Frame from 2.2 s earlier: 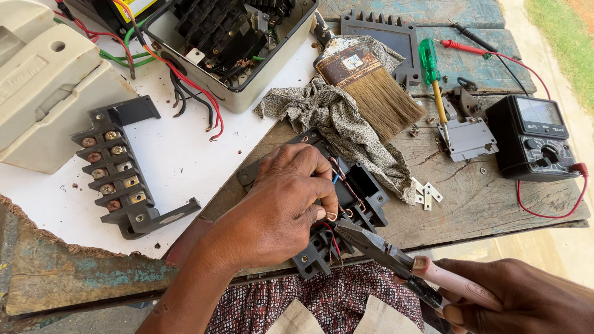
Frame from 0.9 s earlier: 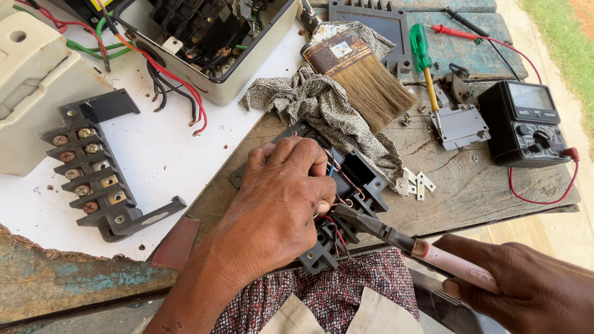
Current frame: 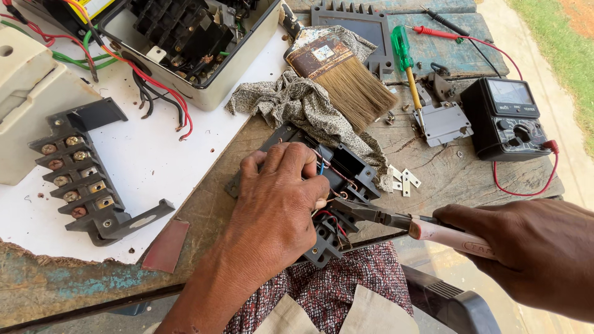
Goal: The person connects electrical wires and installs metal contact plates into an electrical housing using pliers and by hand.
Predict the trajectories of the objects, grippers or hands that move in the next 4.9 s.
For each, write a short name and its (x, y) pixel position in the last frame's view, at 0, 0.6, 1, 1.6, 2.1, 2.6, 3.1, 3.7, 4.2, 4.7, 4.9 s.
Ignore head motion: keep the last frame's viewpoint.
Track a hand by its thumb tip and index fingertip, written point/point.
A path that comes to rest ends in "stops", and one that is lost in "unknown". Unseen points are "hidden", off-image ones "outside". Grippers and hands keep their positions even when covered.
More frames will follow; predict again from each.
pliers with pink handles: (410, 225) (411, 230) (416, 206) (387, 192) (383, 192) (386, 192) (421, 240) (418, 247) (417, 244) (418, 240) (415, 237)
black electrical housing with copper wires: (307, 193) (311, 196) (313, 192) (316, 190) (314, 190) (317, 189) (317, 191) (315, 194) (316, 192) (320, 190) (321, 189)
left hand: (309, 210)/(318, 206) (310, 211)/(323, 208) (315, 207)/(332, 206) (322, 206)/(341, 199) (322, 208)/(341, 197) (318, 204)/(330, 201) (327, 203)/(330, 206) (331, 204)/(333, 205) (332, 203)/(337, 199) (338, 203)/(336, 200) (340, 204)/(335, 201)
right hand: (469, 254)/(433, 230) (455, 262)/(435, 239) (428, 253)/(411, 210) (371, 225)/(377, 194) (371, 224)/(376, 194) (374, 227)/(375, 202) (445, 278)/(432, 238) (443, 282)/(427, 232) (448, 284)/(436, 233) (448, 272)/(428, 232) (447, 267)/(424, 226)

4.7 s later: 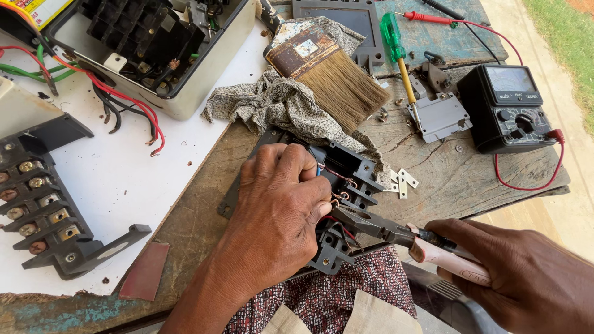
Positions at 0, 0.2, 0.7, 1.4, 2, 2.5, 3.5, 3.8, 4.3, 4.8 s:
pliers with pink handles: (413, 242) (410, 239) (403, 244) (393, 244) (387, 243) (402, 241) (417, 242) (419, 242) (411, 237) (402, 244)
black electrical housing with copper wires: (303, 198) (303, 197) (307, 193) (308, 191) (307, 186) (306, 192) stops
left hand: (323, 211)/(321, 208) (326, 213)/(319, 210) (325, 207)/(319, 203) (323, 206)/(320, 204) (327, 206)/(323, 205) (329, 209)/(320, 205) (331, 205)/(326, 204) (331, 208)/(335, 205) (325, 209)/(330, 206) (329, 208)/(333, 201)
right hand: (446, 277)/(424, 233) (445, 272)/(420, 227) (418, 270)/(407, 232) (413, 273)/(403, 227) (405, 269)/(401, 225) (422, 278)/(414, 224) (467, 285)/(432, 228) (453, 279)/(424, 243) (427, 258)/(430, 239) (413, 266)/(408, 235)

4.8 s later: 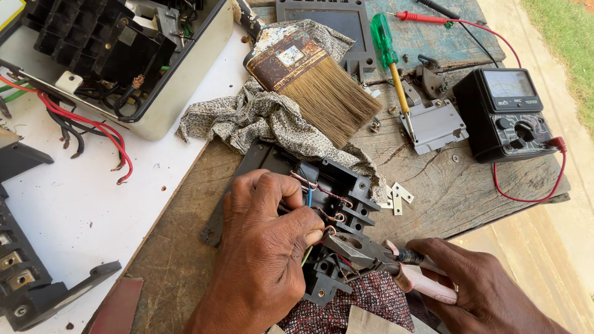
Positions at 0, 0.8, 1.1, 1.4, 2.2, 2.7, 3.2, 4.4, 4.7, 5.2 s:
pliers with pink handles: (395, 263) (388, 268) (388, 269) (396, 260) (430, 242) (428, 232) (428, 235) (386, 238) (392, 223) (395, 229)
left hand: (314, 237)/(318, 230) (316, 233)/(314, 233) (313, 230)/(312, 232) (319, 233)/(319, 226) (316, 241)/(328, 235) (308, 240)/(328, 236) (312, 241)/(334, 233) (322, 239)/(328, 237) (308, 246)/(329, 242) (316, 244)/(325, 229)
right hand: (407, 288)/(402, 253) (395, 278)/(407, 256) (392, 275)/(404, 253) (415, 297)/(416, 245) (468, 262)/(468, 208) (484, 232)/(469, 190) (485, 248)/(467, 202) (384, 265)/(386, 226) (379, 264)/(374, 222) (379, 265)/(376, 226)

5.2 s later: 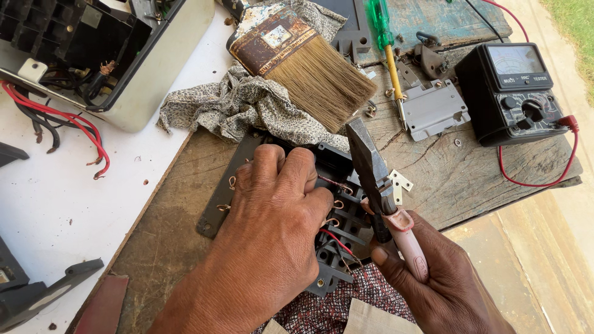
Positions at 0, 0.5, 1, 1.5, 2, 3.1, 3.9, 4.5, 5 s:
pliers with pink handles: (390, 213) (389, 216) (355, 231) (400, 213) (379, 218) (342, 184) (335, 185) stops
black electrical housing with copper wires: (289, 210) (289, 209) (258, 210) (242, 203) (237, 202) (248, 198) (245, 204) (236, 197) (234, 200)
small metal contact plate with two holes: hidden hidden hidden hidden hidden hidden (406, 179) (313, 237) (303, 229)
left hand: (305, 231)/(315, 215) (305, 226)/(314, 224) (281, 227)/(292, 228) (316, 277)/(277, 212) (292, 277)/(273, 217) (342, 248)/(326, 212) (314, 264)/(303, 242) (304, 269)/(278, 216) (300, 264)/(276, 209)
right hand: (374, 252)/(372, 212) (373, 254)/(370, 217) (349, 270)/(347, 231) (390, 259)/(390, 214) (382, 269)/(401, 213) (352, 228)/(372, 177) (413, 191)/(413, 185) (330, 253)/(368, 183) (317, 236)/(360, 171)

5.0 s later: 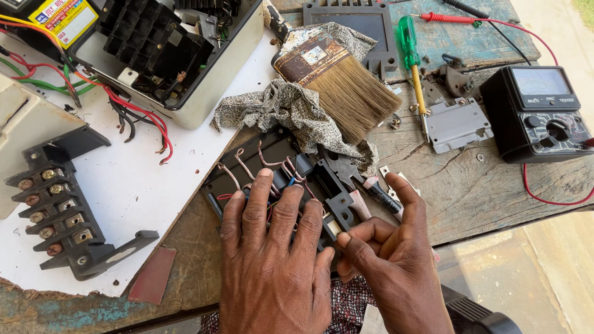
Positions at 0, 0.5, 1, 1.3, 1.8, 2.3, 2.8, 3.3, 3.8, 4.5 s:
small metal contact plate with two holes: (335, 230) (337, 230) (335, 232) (345, 240) (374, 270) (382, 265) (379, 263) (375, 264) (355, 260) (336, 226)
left hand: (330, 259)/(311, 208) (332, 255)/(316, 202) (332, 253)/(315, 201) (336, 253)/(319, 197) (376, 274)/(370, 259) (389, 292)/(377, 256) (376, 281)/(370, 252) (363, 272)/(361, 250) (348, 266)/(344, 239) (297, 207)/(312, 186)
right hand: (347, 237)/(392, 181) (349, 243)/(381, 189) (348, 243)/(377, 193) (355, 253)/(382, 200) (373, 275)/(373, 252) (377, 269)/(396, 255) (375, 265)/(396, 256) (373, 270)/(396, 266) (364, 275)/(360, 267) (349, 235)/(343, 246)

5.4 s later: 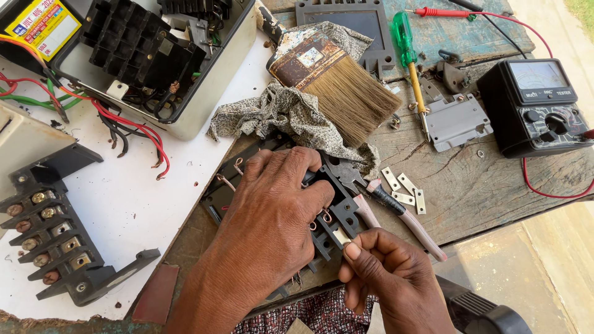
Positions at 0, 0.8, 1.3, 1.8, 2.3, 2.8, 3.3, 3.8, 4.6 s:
black electrical housing with copper wires: (280, 210) (278, 213) (279, 213) (282, 214) (289, 214) (295, 211) stops
left hand: (304, 214)/(324, 201) (306, 212)/(321, 202) (308, 210)/(318, 205) (314, 205)/(317, 212) (320, 207)/(330, 204) (318, 196)/(318, 207) (327, 200)/(325, 197) (319, 191)/(322, 195) (316, 197)/(323, 201)

